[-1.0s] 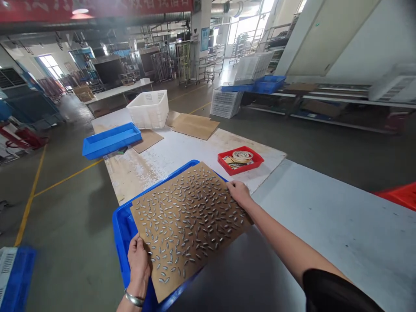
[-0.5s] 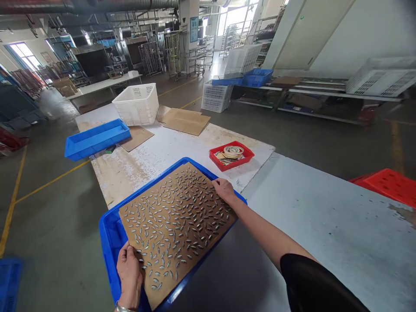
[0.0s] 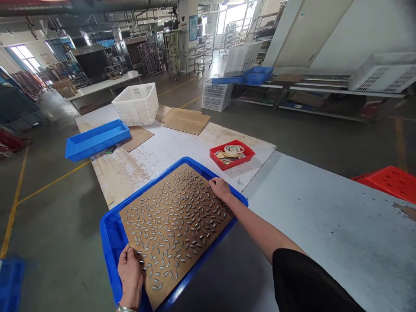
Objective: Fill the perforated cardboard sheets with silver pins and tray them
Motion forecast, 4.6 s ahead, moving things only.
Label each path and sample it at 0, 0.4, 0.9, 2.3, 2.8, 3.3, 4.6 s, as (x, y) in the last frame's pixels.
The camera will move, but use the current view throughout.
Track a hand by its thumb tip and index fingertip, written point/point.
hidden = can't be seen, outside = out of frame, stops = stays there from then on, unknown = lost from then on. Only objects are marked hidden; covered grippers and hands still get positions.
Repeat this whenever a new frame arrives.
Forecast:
cardboard sheet with silver pins: (174, 227) (174, 228) (176, 228) (178, 226) (176, 224) (174, 218) (174, 218)
left hand: (133, 247)/(133, 244) (134, 247)/(130, 245) (131, 249)/(132, 249) (129, 250)/(131, 251) (131, 235)/(131, 229) (114, 241)/(116, 234) (120, 213)/(124, 211)
right hand: (210, 182)/(208, 185) (211, 183)/(208, 186) (227, 203)/(224, 204) (228, 207)/(226, 210) unknown

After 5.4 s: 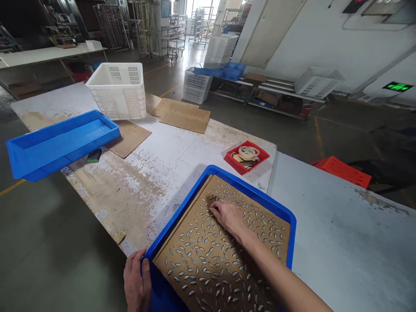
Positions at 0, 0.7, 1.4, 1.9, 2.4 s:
large blue plastic tray: (221, 255) (221, 255) (217, 262) (214, 256) (210, 248)
left hand: (144, 261)/(145, 251) (145, 260)/(145, 251) (144, 253)/(145, 245) (151, 251)/(155, 238) (151, 252)/(159, 237)
right hand: (212, 208)/(211, 211) (215, 206)/(214, 208) outside outside outside

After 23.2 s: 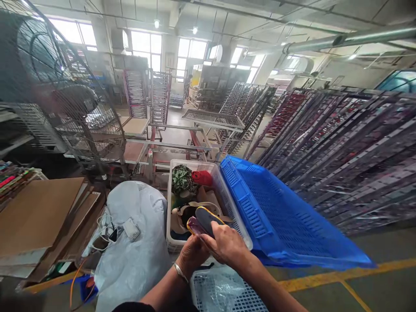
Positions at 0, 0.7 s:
dark phone with yellow case: (208, 222) (197, 223)
left hand: (200, 237)/(209, 230) (193, 225)/(207, 223)

